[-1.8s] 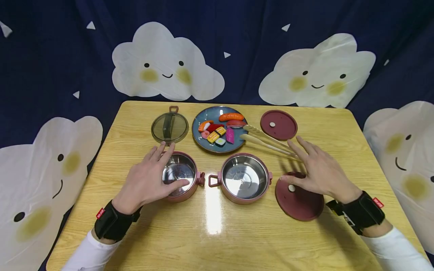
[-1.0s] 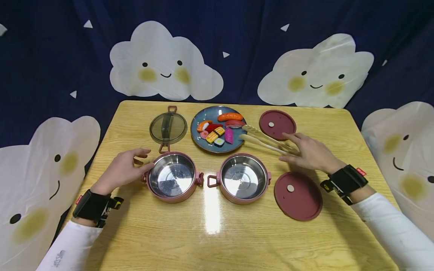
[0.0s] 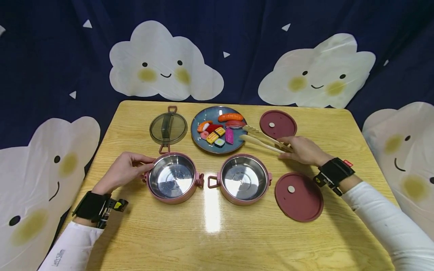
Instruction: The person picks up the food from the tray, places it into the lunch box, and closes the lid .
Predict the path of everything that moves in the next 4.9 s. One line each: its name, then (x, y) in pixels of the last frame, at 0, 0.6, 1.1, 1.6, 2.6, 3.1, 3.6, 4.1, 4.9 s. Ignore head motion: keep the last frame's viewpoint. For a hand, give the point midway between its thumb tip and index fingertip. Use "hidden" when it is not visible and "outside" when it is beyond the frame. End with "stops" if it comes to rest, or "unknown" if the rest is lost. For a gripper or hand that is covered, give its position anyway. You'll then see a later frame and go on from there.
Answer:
cream serving tongs: (273, 145) (275, 142) (278, 140) (280, 138) (278, 113) (270, 105) (263, 106) (259, 106) (256, 106)
right hand: (279, 149) (281, 147) (283, 143) (286, 140) (283, 116) (272, 110) (267, 111) (263, 110) (260, 110)

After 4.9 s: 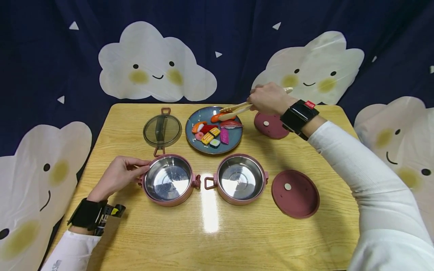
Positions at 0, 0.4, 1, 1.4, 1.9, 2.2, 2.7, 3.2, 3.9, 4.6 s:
cream serving tongs: (250, 105) (251, 104) (252, 102) (247, 107) (235, 120) (226, 128) (212, 141) (201, 151) (195, 154) (191, 153)
orange toy sausage: (223, 116) (222, 113) (216, 113) (206, 120) (194, 136) (186, 146) (175, 162) (170, 170) (168, 173) (164, 171)
right hand: (254, 109) (254, 107) (255, 105) (249, 110) (237, 123) (229, 131) (216, 144) (206, 151) (200, 150) (196, 150)

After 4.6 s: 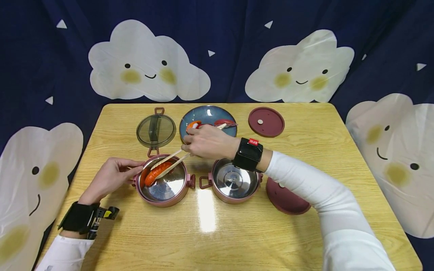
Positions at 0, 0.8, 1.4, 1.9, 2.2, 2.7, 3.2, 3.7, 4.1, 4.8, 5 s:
cream serving tongs: (184, 153) (190, 151) (212, 136) (234, 124) (245, 114) (254, 108) (259, 108) (259, 111) stops
right hand: (190, 150) (196, 151) (217, 138) (237, 126) (247, 115) (255, 110) (260, 112) (260, 117) stops

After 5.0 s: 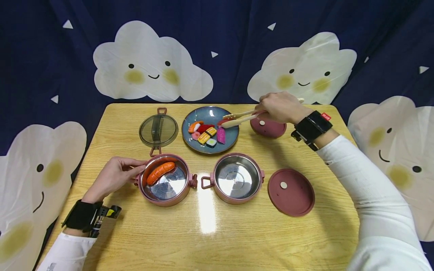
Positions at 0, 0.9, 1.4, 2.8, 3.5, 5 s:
cream serving tongs: (258, 113) (259, 109) (253, 113) (218, 141) (199, 152) (190, 158)
red toy bacon slice: (227, 120) (222, 118) (215, 124) (182, 159) (168, 174) (163, 182)
right hand: (259, 119) (260, 114) (256, 117) (223, 143) (206, 154) (195, 159)

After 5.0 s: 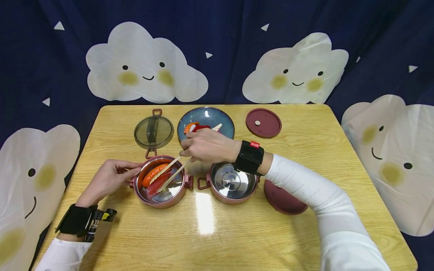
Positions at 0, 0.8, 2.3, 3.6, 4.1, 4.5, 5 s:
cream serving tongs: (185, 159) (194, 153) (249, 117) (246, 111) (242, 110) (239, 109) (233, 106)
right hand: (190, 159) (201, 152) (252, 120) (248, 110) (243, 108) (240, 107) (236, 104)

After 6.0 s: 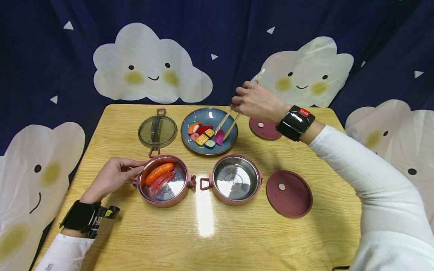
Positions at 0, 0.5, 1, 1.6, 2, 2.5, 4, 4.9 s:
cream serving tongs: (238, 108) (238, 109) (244, 108) (248, 108) (246, 109) (241, 113) (197, 155) (187, 165)
purple toy food slice: (219, 137) (220, 138) (222, 136) (220, 134) (213, 134) (205, 140) (167, 186) (164, 191)
right hand: (240, 105) (241, 107) (245, 106) (248, 105) (247, 108) (241, 113) (199, 152) (192, 161)

